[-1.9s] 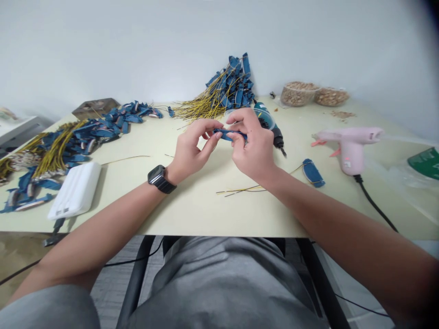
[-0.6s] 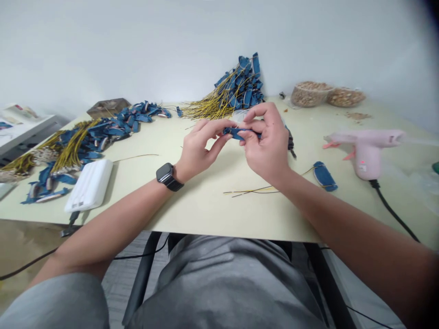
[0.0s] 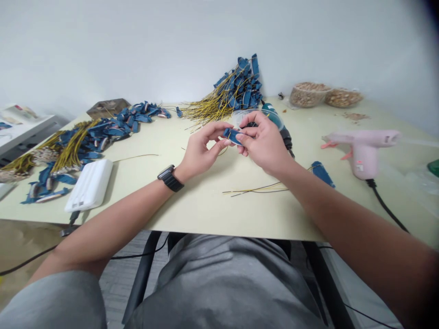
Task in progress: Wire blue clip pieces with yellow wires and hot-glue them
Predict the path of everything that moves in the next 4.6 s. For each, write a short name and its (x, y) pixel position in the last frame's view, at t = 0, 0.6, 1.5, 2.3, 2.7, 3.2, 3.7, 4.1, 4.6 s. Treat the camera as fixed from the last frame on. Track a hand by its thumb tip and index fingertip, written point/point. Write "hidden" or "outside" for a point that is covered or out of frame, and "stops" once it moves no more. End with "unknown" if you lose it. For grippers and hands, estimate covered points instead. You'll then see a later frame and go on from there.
blue clip piece with yellow wire: (234, 136) (233, 135) (230, 136) (228, 131) (233, 137) (232, 142) (230, 147) (228, 149) (229, 154)
pink hot glue gun: (364, 146) (364, 146) (364, 146) (364, 146) (364, 146) (364, 143) (337, 102) (278, 119) (271, 129)
left hand: (235, 145)/(232, 129) (237, 140)/(232, 130) (236, 142)/(230, 130) (231, 126)/(223, 131) (234, 130)/(229, 137) (232, 135)/(230, 140) (230, 141)/(230, 145) (228, 142)/(227, 146) (231, 147)/(227, 149)
right hand: (231, 137)/(242, 127) (231, 142)/(239, 131) (224, 141)/(239, 134) (236, 121)/(244, 122) (381, 174)/(380, 194) (340, 160)/(355, 166) (306, 129)/(303, 130) (257, 137)/(265, 141) (249, 147)/(256, 145)

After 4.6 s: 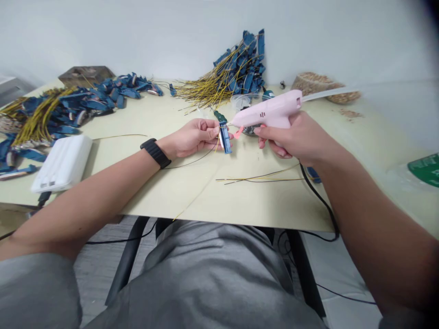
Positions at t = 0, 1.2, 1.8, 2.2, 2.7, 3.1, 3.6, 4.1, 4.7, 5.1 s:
right hand: (247, 133)/(254, 131) (249, 137)/(264, 139) (253, 138)/(266, 139) (255, 139)/(267, 138) (253, 139)/(270, 141) (254, 142)/(270, 141) (252, 143)/(271, 141) (250, 141)/(271, 140) stops

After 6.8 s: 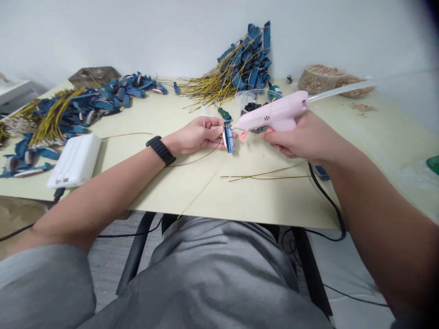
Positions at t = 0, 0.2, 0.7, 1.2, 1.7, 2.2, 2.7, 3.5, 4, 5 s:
blue clip piece with yellow wire: (228, 137) (229, 137) (228, 138) (229, 138) (229, 139) (229, 139) (228, 138) (229, 134) (229, 132) (217, 135)
pink hot glue gun: (279, 114) (278, 114) (279, 115) (279, 113) (279, 112) (279, 113) (279, 113) (277, 115) (275, 115) (298, 98)
left hand: (232, 134)/(229, 134) (232, 131)/(229, 133) (231, 133)/(230, 133) (234, 132)/(230, 134) (234, 134)/(232, 136) (233, 134)/(231, 135) (233, 130)/(230, 133) (230, 128)/(226, 131) (233, 128)/(229, 127) (215, 130)/(221, 126)
right hand: (259, 141)/(276, 139) (259, 139)/(276, 140) (255, 140)/(279, 139) (257, 139)/(276, 139) (258, 139)/(277, 138) (258, 139)/(277, 138) (259, 141)/(277, 139) (256, 140)/(267, 141) (252, 139)/(271, 143) (263, 125)/(274, 125)

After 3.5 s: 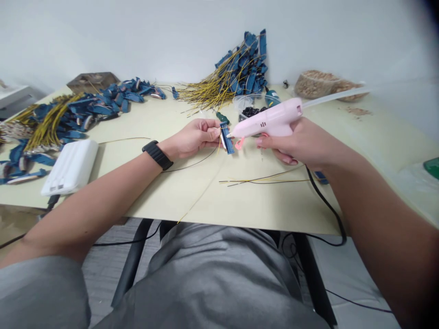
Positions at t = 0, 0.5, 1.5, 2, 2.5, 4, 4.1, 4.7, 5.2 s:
blue clip piece with yellow wire: (227, 139) (227, 137) (215, 139) (203, 149) (207, 154) (216, 149) (217, 149) (216, 151) (216, 146)
pink hot glue gun: (274, 122) (272, 121) (294, 106) (297, 102) (302, 99) (357, 130) stops
left hand: (227, 133)/(224, 135) (230, 133)/(227, 132) (213, 135)/(219, 131) (202, 143)/(207, 137) (205, 147)/(213, 143) (214, 143)/(220, 142) (213, 143)/(220, 142) (214, 146)/(222, 144) (217, 143)/(220, 138)
right hand: (254, 144)/(265, 145) (250, 144)/(270, 148) (260, 130)/(271, 130) (265, 128)/(277, 126) (268, 126)/(284, 124) (340, 158)/(373, 138) (341, 163)/(375, 143) (227, 173)/(215, 137) (215, 168)/(208, 130)

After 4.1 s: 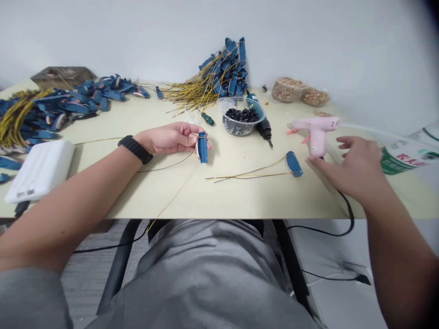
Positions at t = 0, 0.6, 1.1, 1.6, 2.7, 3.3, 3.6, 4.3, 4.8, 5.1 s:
blue clip piece with yellow wire: (202, 148) (202, 150) (202, 145) (201, 147) (204, 146) (206, 145) (208, 146) (212, 146) stops
left hand: (199, 142)/(206, 142) (199, 145)/(207, 143) (202, 142)/(206, 138) (200, 144)/(210, 140) (204, 144)/(211, 140) (209, 150)/(205, 143) (210, 149)/(197, 147) (198, 142)/(196, 143) (192, 141)/(195, 143) (191, 141)/(194, 141)
right hand: (310, 159)/(334, 141) (213, 171)/(200, 136) (202, 166)/(193, 130) (200, 169)/(192, 132) (204, 166)/(195, 131) (206, 164)/(198, 131) (207, 163)/(202, 132) (210, 160)/(208, 136) stops

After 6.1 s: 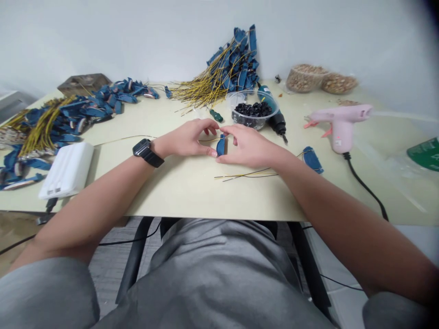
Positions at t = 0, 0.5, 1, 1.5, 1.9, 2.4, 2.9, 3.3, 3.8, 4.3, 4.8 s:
left hand: (218, 158)/(219, 134) (227, 165)/(223, 135) stops
right hand: (218, 160)/(214, 138) (229, 135)/(225, 137) (231, 138)/(225, 140) (231, 138)/(225, 140) (230, 138)/(225, 140) (230, 138)/(225, 141) (228, 137)/(228, 143) stops

